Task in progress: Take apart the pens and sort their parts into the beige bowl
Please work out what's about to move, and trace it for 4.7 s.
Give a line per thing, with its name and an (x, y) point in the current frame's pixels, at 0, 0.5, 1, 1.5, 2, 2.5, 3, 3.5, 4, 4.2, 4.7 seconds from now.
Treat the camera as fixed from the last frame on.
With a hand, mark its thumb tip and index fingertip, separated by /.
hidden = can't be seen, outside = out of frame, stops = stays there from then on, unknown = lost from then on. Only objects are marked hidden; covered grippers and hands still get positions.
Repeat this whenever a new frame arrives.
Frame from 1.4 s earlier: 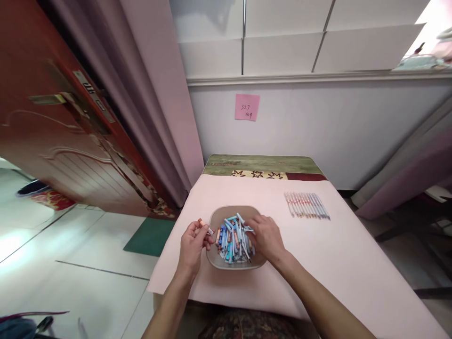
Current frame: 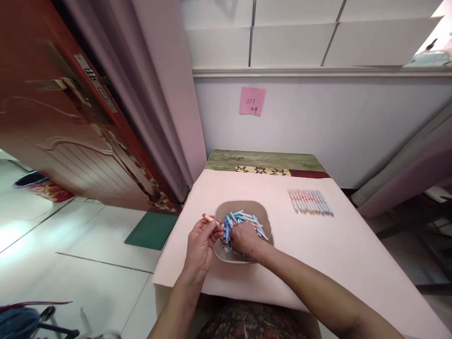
orange and white pen barrel: (210, 219) (218, 228) (234, 242) (237, 271) (212, 260) (210, 256) (216, 259) (223, 257) (235, 276) (238, 278) (227, 273)
left hand: (218, 222)/(214, 218) (220, 230)/(220, 227) (237, 242)/(236, 239) (241, 271)/(240, 271) (215, 264)/(214, 258) (212, 257)/(211, 255) (215, 262)/(216, 257) (224, 261)/(223, 255) (238, 277)/(236, 274) (242, 282)/(240, 279) (225, 275)/(225, 269)
right hand: (234, 238)/(234, 238) (243, 227)/(243, 228) (251, 247)/(248, 247) (246, 277)/(252, 276) (242, 239)/(239, 241) (240, 234)/(238, 235) (240, 234)/(238, 235) (238, 259)/(237, 261) (243, 283)/(247, 285) (245, 291)/(250, 281) (252, 260)/(251, 261)

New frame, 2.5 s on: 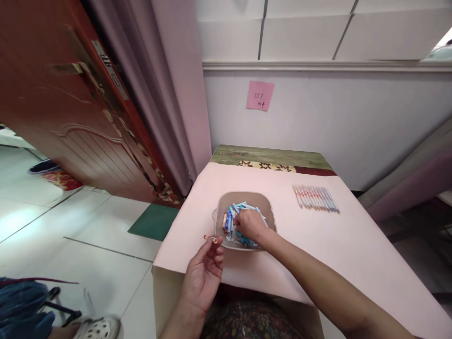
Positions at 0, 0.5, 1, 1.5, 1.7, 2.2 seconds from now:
orange and white pen barrel: (211, 239) (217, 242) (224, 241) (235, 260) (238, 262) (227, 257)
left hand: (213, 241)/(213, 238) (216, 246)/(217, 240) (225, 245)/(224, 240) (238, 262)/(236, 258) (242, 266)/(241, 264) (225, 259)/(225, 253)
right hand: (242, 223)/(239, 225) (241, 224)/(239, 225) (239, 241)/(239, 243) (244, 266)/(247, 268) (245, 274)/(251, 266) (254, 243)/(252, 245)

